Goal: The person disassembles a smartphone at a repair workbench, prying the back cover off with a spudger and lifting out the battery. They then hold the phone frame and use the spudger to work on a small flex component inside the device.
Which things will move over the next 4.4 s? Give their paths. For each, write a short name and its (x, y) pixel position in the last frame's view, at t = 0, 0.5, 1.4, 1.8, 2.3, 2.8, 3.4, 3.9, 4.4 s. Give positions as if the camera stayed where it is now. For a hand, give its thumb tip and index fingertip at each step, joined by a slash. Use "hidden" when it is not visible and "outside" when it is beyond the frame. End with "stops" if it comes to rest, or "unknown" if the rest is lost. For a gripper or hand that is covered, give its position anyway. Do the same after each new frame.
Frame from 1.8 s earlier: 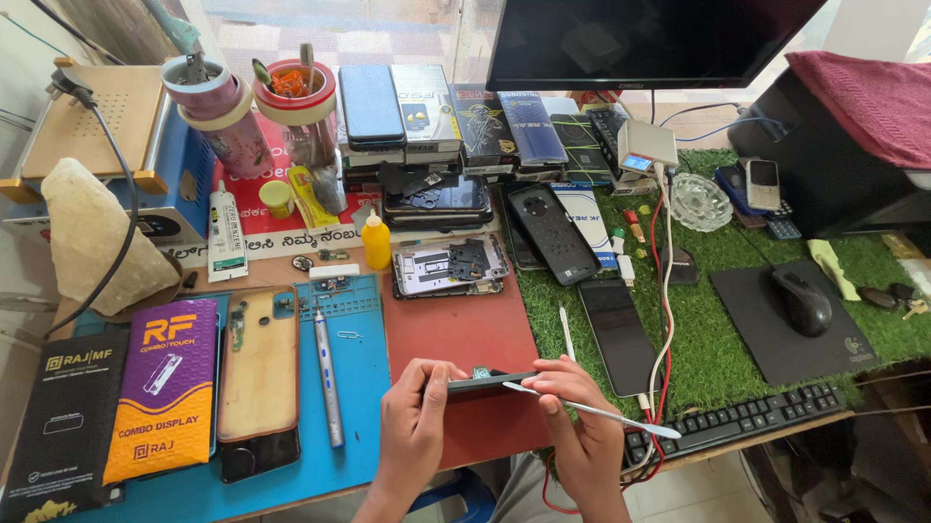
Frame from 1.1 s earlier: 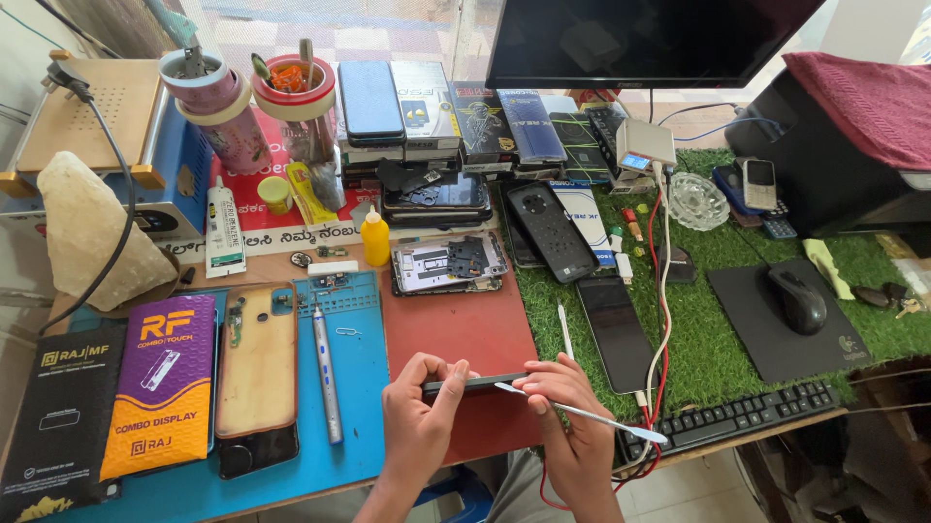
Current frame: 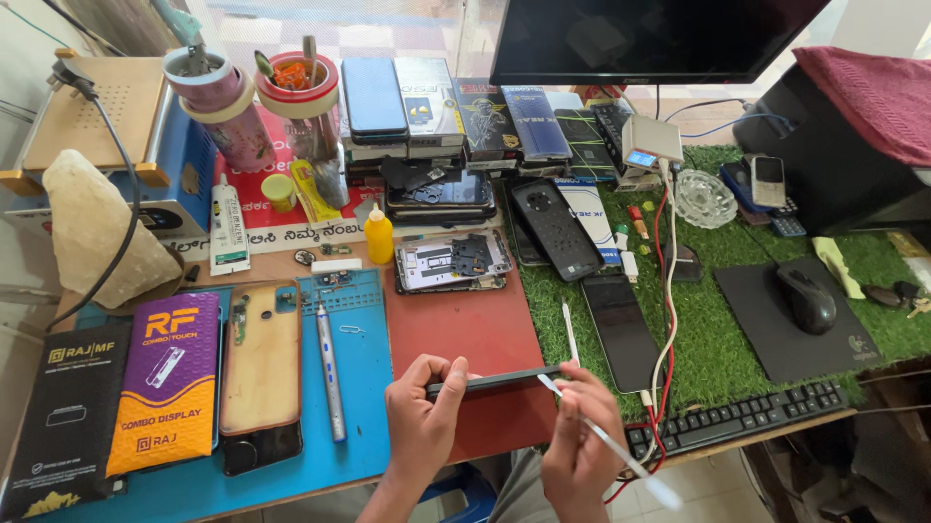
metal spudger: (602, 434) (624, 419) (579, 399) (583, 405) (569, 430) (573, 432) (592, 427) (586, 430) (551, 438)
blue-grey phone back frame: (493, 381) (498, 376) (487, 374) (488, 381) (487, 390) (485, 397) stops
opened smartphone body with battery: (493, 388) (498, 389) (487, 380) (488, 387) (487, 395) (485, 403) stops
left hand: (461, 362)/(458, 384) (458, 367)/(453, 385) (460, 390)/(449, 382) (479, 431)/(451, 427) (474, 447)/(454, 433) (474, 453)/(449, 411) (470, 453)/(441, 388) (465, 450)/(429, 375) (465, 447)/(424, 377)
right hand: (569, 398)/(568, 390) (588, 384)/(583, 374) (546, 379)/(562, 366) (549, 389)/(562, 375) (542, 409)/(559, 391) (545, 405)/(562, 395) (568, 401)/(570, 389) (563, 401)/(560, 385) (530, 421)/(535, 386)

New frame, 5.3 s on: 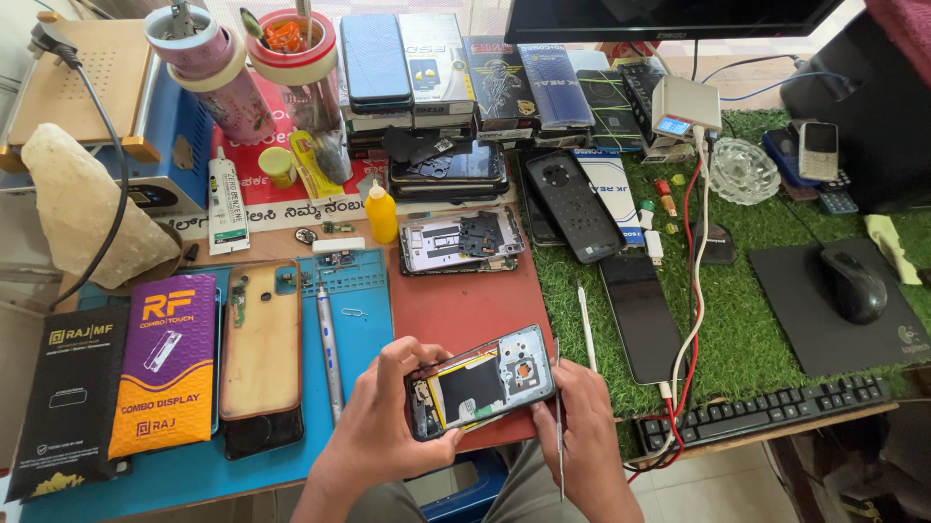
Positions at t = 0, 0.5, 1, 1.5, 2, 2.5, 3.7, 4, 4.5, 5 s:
metal spudger: (560, 423) (558, 420) (556, 428) (555, 432) (523, 424) stops
blue-grey phone back frame: (479, 382) (477, 377) (485, 371) (486, 376) (489, 374) stops
opened smartphone body with battery: (479, 388) (481, 394) (486, 395) (487, 398) (489, 394) (490, 394) (474, 412) stops
left hand: (458, 431)/(422, 346) (455, 423)/(421, 341) (463, 421)/(426, 330) (462, 425)/(421, 335) (470, 420)/(438, 332) (469, 423)/(452, 334) (420, 414)/(402, 351) (417, 404)/(400, 350) (417, 401)/(396, 349) (418, 402)/(393, 356)
right hand: (539, 405)/(549, 369) (533, 399)/(545, 367) (532, 398)/(542, 367) (535, 402)/(541, 365) (473, 413)/(534, 356) (472, 416)/(537, 362) (484, 414)/(543, 357) stops

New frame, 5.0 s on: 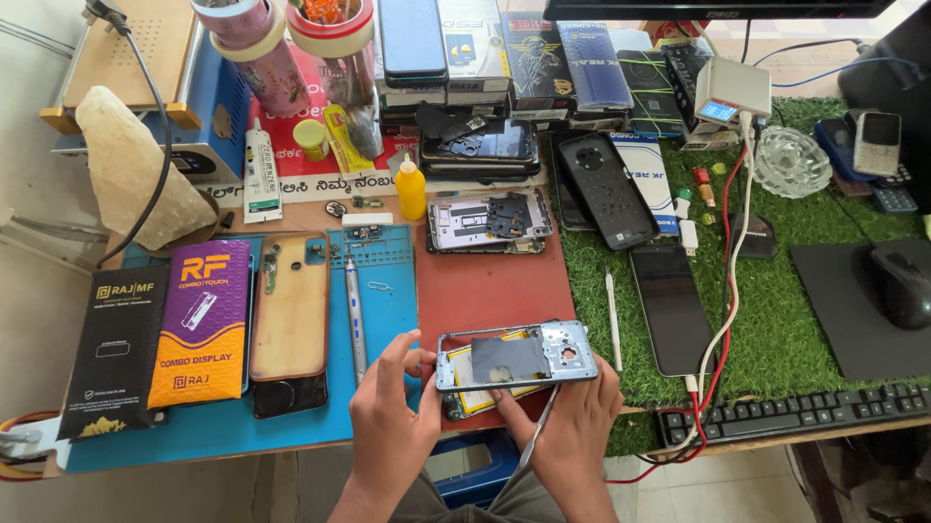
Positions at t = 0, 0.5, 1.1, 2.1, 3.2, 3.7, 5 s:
metal spudger: (545, 411) (545, 411) (546, 413) (550, 423) (558, 449) (521, 450) (534, 439)
blue-grey phone back frame: (515, 357) (512, 365) (513, 365) (505, 373) (519, 385) stops
opened smartphone body with battery: (492, 392) (494, 388) (496, 387) (499, 363) stops
left hand: (437, 379)/(415, 331) (422, 377)/(433, 340) (425, 373)/(435, 348) (421, 394)/(425, 360) (453, 406)/(438, 374) (452, 400)/(441, 373) (448, 386)/(434, 369)
right hand: (498, 396)/(561, 345) (495, 392)/(550, 353) (496, 394)/(553, 354) (521, 397)/(547, 361) (514, 458)/(540, 451) (492, 428)/(511, 432) (499, 414)/(505, 396)

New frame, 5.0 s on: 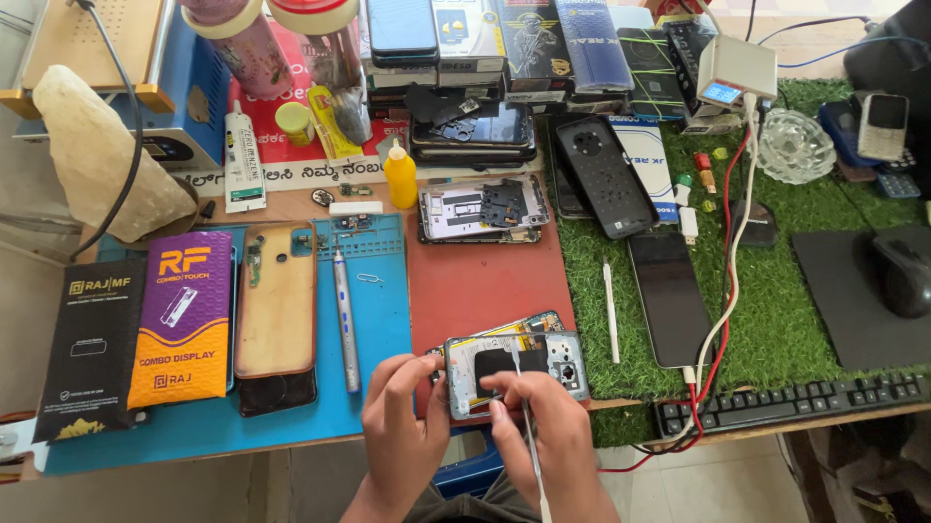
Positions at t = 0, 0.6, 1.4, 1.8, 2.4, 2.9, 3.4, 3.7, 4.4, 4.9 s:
metal spudger: (529, 431) (517, 389) (509, 382) (515, 379) (508, 388) (513, 385) (543, 408) (567, 419) (565, 434) (518, 450)
blue-grey phone back frame: (515, 372) (517, 371) (522, 369) (522, 369) (520, 364) (520, 358) (515, 348) stops
left hand: (442, 378)/(427, 362) (446, 376)/(422, 360) (441, 379)/(441, 363) (448, 375)/(437, 368) (444, 378)/(439, 364) (463, 412)/(452, 347) (470, 393)/(448, 340) (474, 392)/(449, 341) (474, 411)/(468, 404) (465, 402)/(463, 408)
right hand: (494, 406)/(500, 388) (478, 371)/(485, 368) (471, 359)/(490, 358) (473, 367)/(491, 361) (472, 361)/(490, 360) (477, 359)/(496, 361) (502, 382)/(521, 381) (526, 388)/(544, 388) (521, 414)/(536, 408) (480, 452)/(504, 451)

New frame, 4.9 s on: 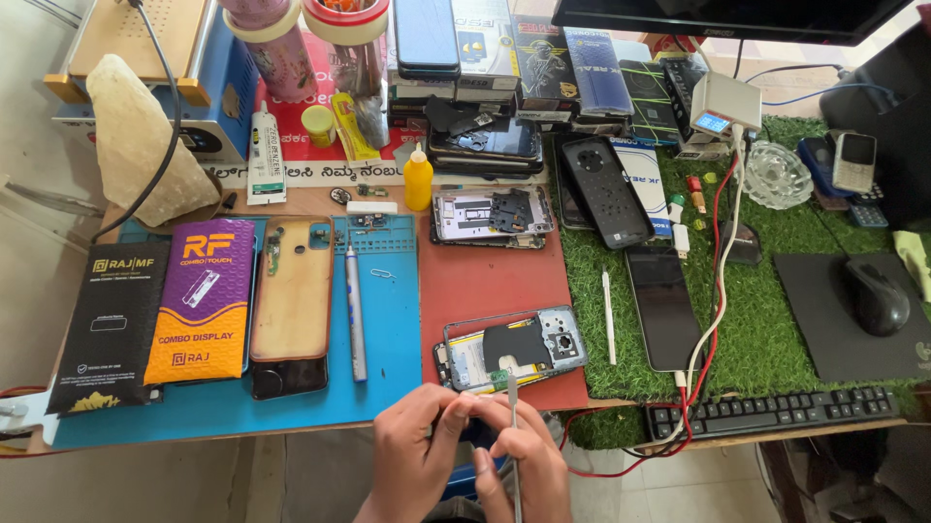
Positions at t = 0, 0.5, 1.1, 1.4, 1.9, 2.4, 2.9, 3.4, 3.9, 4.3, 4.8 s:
metal spudger: (515, 447) (508, 459) (652, 427) (644, 424) (649, 419) (652, 420) (648, 419) (644, 418) (635, 418) (649, 406) (592, 390)
left hand: (465, 400)/(461, 407) (412, 384)/(433, 394) (373, 478)/(390, 462) (321, 485)/(317, 488) (194, 482)/(202, 454) (173, 465)/(174, 461) (222, 469)/(220, 462) (367, 505)/(369, 471) (538, 408)/(533, 292) (530, 404)/(525, 311) (539, 414)/(529, 320)
right hand: (478, 448)/(501, 447) (461, 472)/(503, 474) (630, 389)/(623, 369) (619, 386)/(620, 367) (622, 385)/(626, 369) (622, 385)/(630, 370) (625, 381)/(625, 365) (622, 382)/(622, 362) (616, 392)/(619, 375) (612, 380)/(606, 373) (559, 366)/(563, 360)

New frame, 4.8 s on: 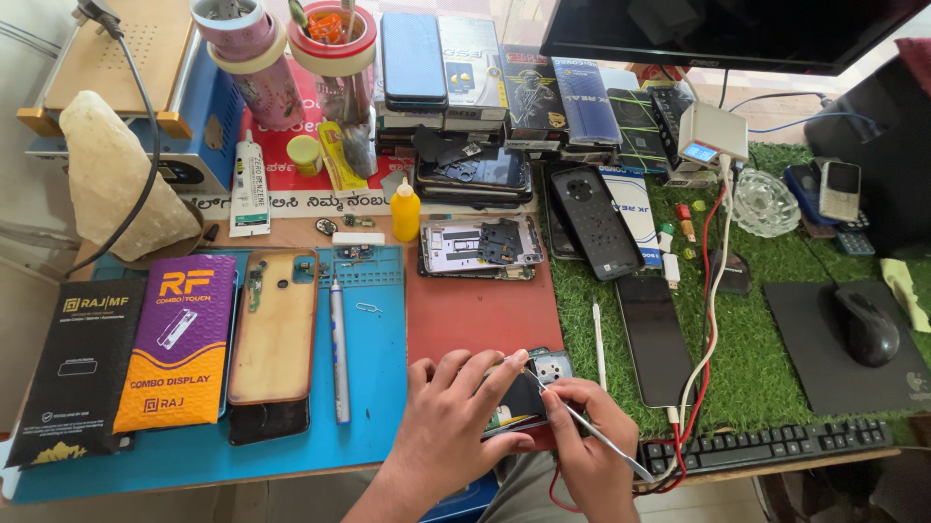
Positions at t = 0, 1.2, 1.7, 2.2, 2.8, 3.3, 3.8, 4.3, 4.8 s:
metal spudger: (585, 423) (553, 444) (554, 444) (613, 468) (669, 457) (627, 459) (548, 452) (550, 452) (558, 441)
blue-grey phone back frame: (508, 394) (509, 395) (509, 395) (518, 393) (523, 391) (488, 399) (495, 390) (500, 395) (488, 398)
left hand: (531, 449)/(519, 353) (526, 444)/(518, 350) (527, 445)/(515, 349) (530, 441)/(516, 354) (535, 445)/(483, 357) (422, 413)/(520, 376) (448, 405)/(498, 378) (451, 413)/(504, 378) (436, 400)/(504, 378)
right hand: (551, 397)/(555, 391) (529, 402)/(539, 402) (532, 401)/(542, 400) (589, 426)/(602, 420) (676, 462)/(666, 428) (627, 457)/(610, 424) (513, 409)/(532, 409) (518, 410)/(536, 413) (527, 403)/(544, 412)

